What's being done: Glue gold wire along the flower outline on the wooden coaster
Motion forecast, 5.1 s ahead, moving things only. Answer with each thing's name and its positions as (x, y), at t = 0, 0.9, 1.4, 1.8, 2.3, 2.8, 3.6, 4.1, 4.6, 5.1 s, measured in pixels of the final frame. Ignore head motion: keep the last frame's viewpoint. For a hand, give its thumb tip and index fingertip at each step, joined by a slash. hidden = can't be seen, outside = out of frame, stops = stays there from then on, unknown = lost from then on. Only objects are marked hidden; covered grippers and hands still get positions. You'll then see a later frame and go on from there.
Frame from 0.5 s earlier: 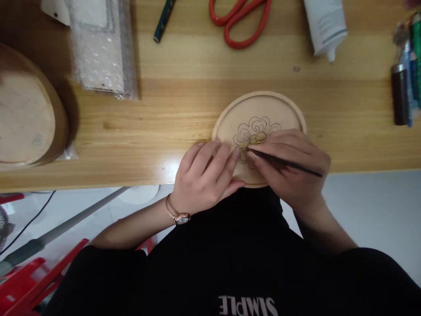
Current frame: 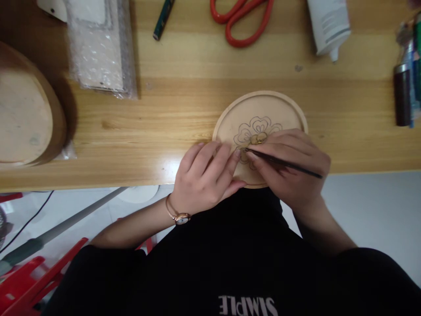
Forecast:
round wooden coaster with flower outline: (261, 139) (259, 139) (259, 140) (258, 139) (257, 138) (257, 138) (253, 134) stops
black tweezers: (283, 162) (281, 163) (278, 167) (295, 177) (279, 172) (281, 168) (281, 169) (287, 164) (282, 166) (284, 162)
left hand: (246, 182)/(239, 153) (245, 182)/(241, 154) (259, 195)/(241, 152) (257, 189)/(241, 157) (252, 188)/(241, 159) (234, 179)/(235, 152) (248, 191)/(242, 157) (251, 185)/(244, 158) stops
right hand: (252, 154)/(250, 156) (251, 153)/(248, 155) (251, 155)/(247, 157) (263, 162)/(263, 161) (256, 161)/(252, 159) (252, 160)/(251, 158) (252, 162)/(249, 159) (255, 158)/(250, 155) (252, 159)/(247, 157) (252, 157)/(247, 156)

